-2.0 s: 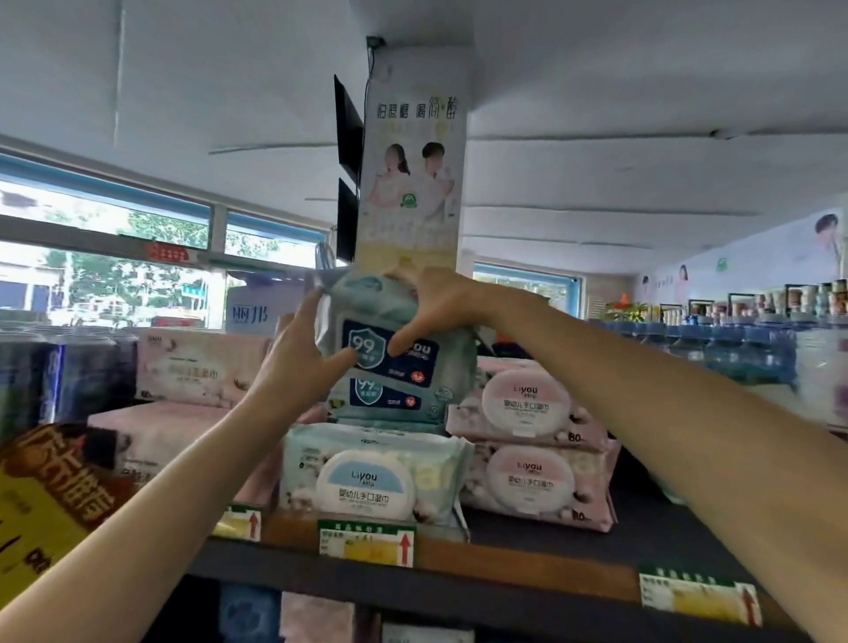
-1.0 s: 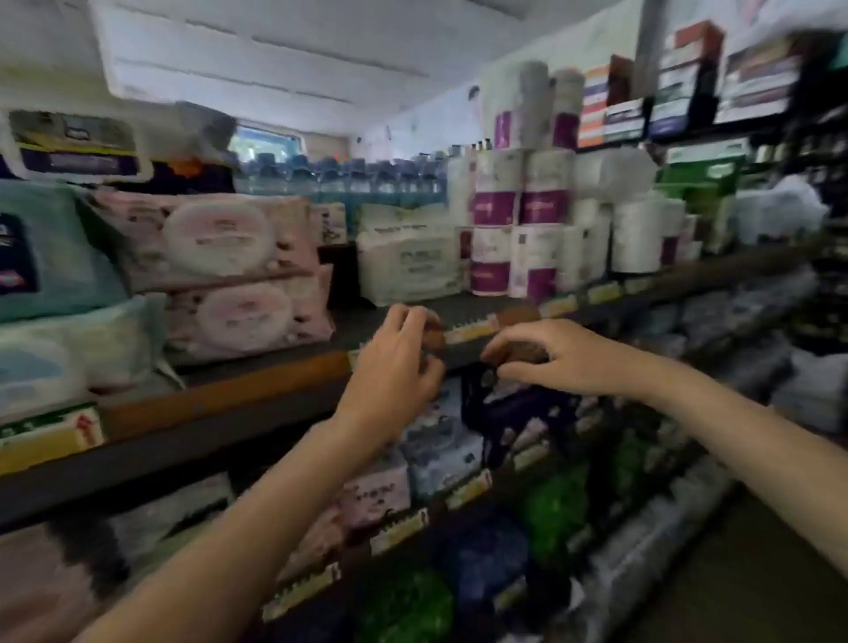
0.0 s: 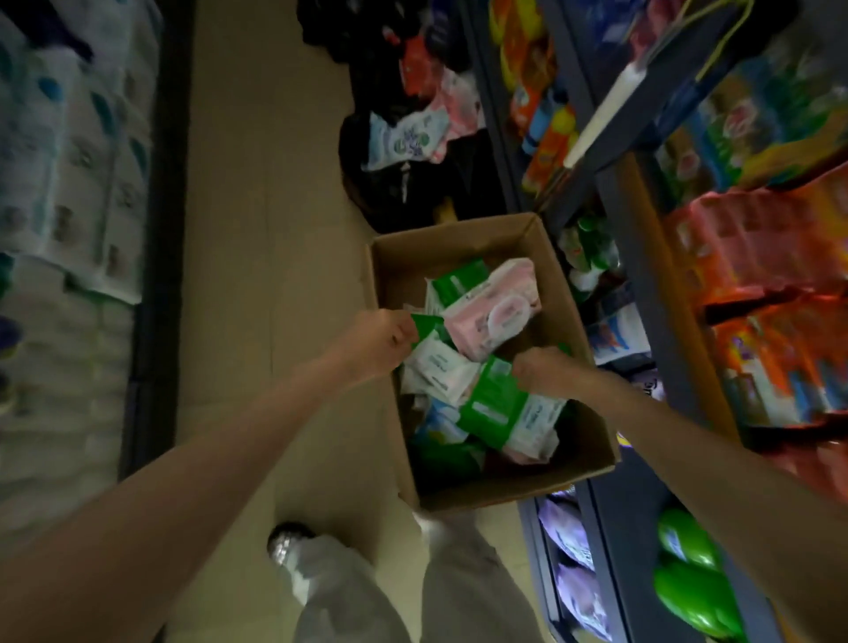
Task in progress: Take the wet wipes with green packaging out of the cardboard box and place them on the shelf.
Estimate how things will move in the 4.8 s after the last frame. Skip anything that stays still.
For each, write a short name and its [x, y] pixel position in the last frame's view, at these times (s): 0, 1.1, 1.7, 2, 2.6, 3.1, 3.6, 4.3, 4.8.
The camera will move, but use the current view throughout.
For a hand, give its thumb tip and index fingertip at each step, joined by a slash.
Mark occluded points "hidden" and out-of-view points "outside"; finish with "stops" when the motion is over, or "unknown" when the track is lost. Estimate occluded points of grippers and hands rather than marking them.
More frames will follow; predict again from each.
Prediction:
green wet wipes pack: [504, 406] [458, 353] [450, 345] [384, 281] hidden hidden hidden hidden hidden
green wet wipes pack: hidden [543, 372] [530, 354] [438, 266] hidden hidden hidden hidden hidden
left hand: [402, 339]/[410, 339] [465, 353]/[456, 338] [456, 340]/[449, 329] [385, 272]/[383, 260] unknown
right hand: [513, 379]/[521, 382] [541, 343]/[544, 344] [528, 332]/[526, 314] [448, 234]/[456, 243] unknown

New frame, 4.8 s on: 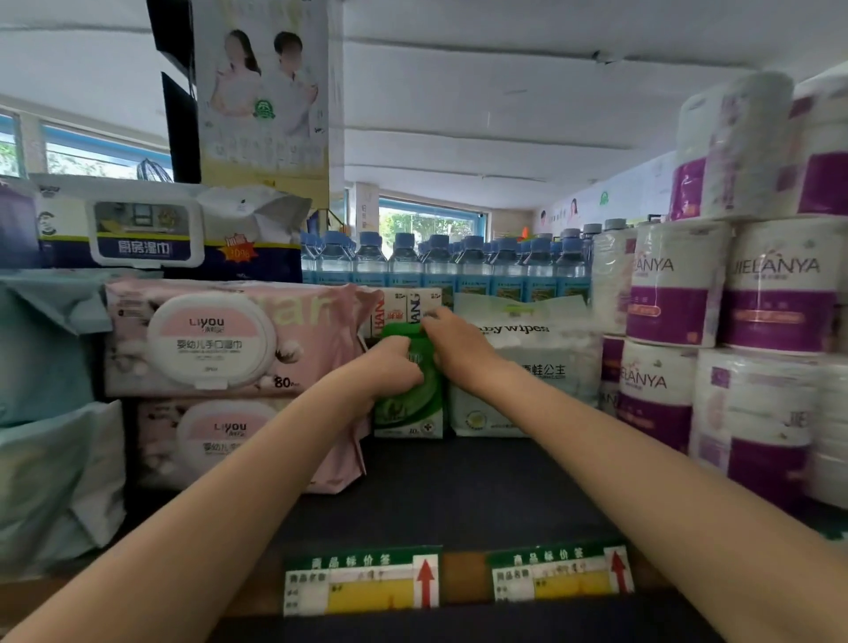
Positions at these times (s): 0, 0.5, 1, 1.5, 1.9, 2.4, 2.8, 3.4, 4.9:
left hand: [418, 379]/[422, 367] [564, 488]/[572, 446] unknown
right hand: [430, 343]/[421, 335] [665, 492]/[650, 413] unknown

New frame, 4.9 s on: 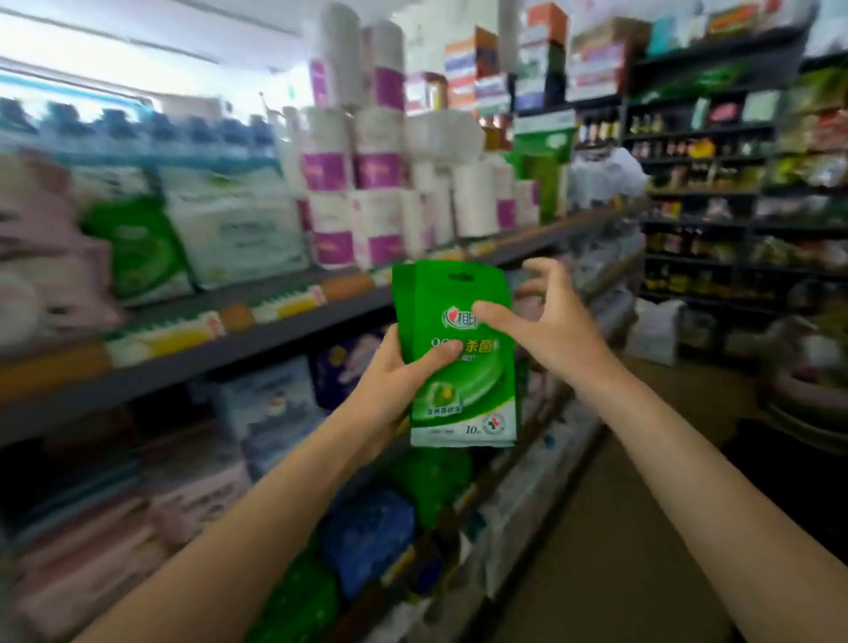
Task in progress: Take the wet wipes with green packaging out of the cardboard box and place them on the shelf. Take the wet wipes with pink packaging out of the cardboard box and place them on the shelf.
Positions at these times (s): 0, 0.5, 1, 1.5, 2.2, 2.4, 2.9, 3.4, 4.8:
pair of green wet wipes packs: [458, 354] [174, 202] [147, 256] [135, 233] stops
pink Liyou wet wipes pack: outside outside outside outside outside outside outside outside [170, 41]
left hand: [457, 350]/[444, 327] [131, 208]/[103, 172] [147, 274]/[139, 272] [451, 374]/[457, 360] outside outside outside outside [214, 151]/[146, 25]
right hand: [461, 312]/[503, 275] [170, 212]/[166, 172] [176, 243]/[172, 220] [476, 389]/[475, 378] outside outside outside outside [201, 91]/[207, 102]

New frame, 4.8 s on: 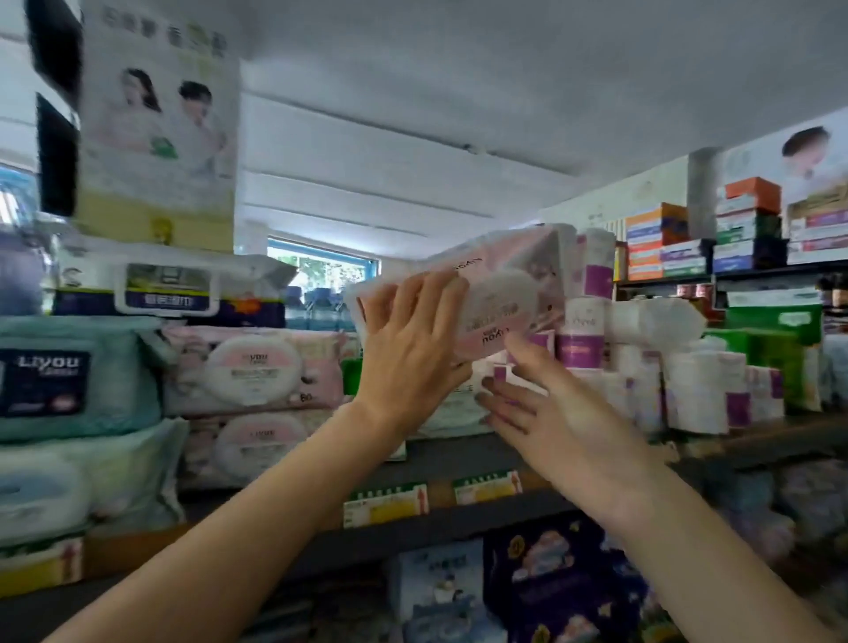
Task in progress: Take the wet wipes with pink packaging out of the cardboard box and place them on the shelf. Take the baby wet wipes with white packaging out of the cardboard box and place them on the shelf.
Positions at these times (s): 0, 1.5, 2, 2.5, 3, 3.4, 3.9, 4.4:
pink Liyou wet wipes pack: [470, 294] [268, 447] [263, 457] [264, 465] stops
left hand: [472, 361]/[458, 285] [219, 459]/[210, 397] [215, 479]/[214, 406] [266, 433]/[290, 380] outside unknown
right hand: [499, 342]/[486, 336] [307, 456]/[302, 408] [318, 461]/[320, 410] [364, 451]/[364, 411] outside unknown

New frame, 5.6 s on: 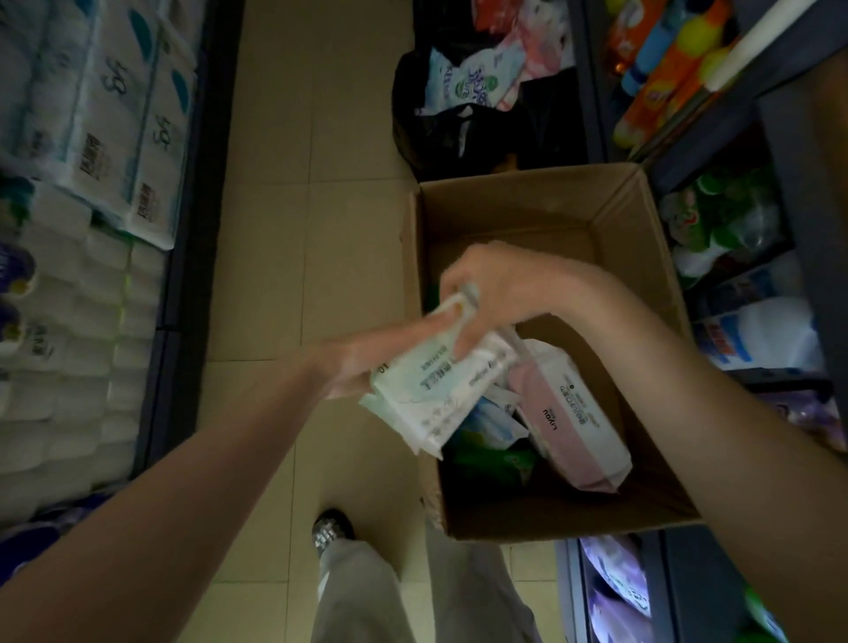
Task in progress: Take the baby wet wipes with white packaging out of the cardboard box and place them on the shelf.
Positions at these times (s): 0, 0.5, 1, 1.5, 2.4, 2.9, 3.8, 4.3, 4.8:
bunch of white baby wipes packs: [437, 375] [381, 293] [343, 322] hidden hidden hidden hidden hidden hidden
left hand: [455, 317]/[468, 356] [397, 285]/[400, 291] [367, 313]/[367, 313] unknown
right hand: [455, 356]/[444, 323] [484, 364]/[482, 346] [471, 315]/[481, 305] outside unknown

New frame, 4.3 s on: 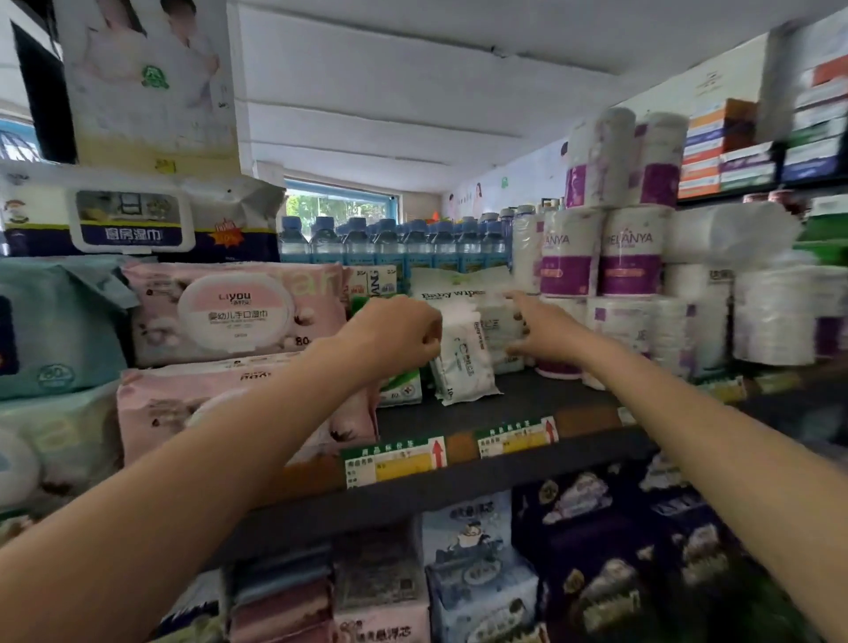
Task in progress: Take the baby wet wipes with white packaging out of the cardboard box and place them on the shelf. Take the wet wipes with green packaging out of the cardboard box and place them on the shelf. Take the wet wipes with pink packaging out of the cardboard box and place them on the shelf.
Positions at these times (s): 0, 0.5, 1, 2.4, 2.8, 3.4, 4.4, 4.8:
green wet wipes pack: hidden hidden hidden hidden hidden outside [383, 357] [383, 357]
green wet wipes pack: hidden hidden hidden hidden hidden hidden [398, 369] [382, 393]
left hand: [438, 336]/[436, 336] outside unknown
right hand: [501, 350]/[497, 295] outside unknown

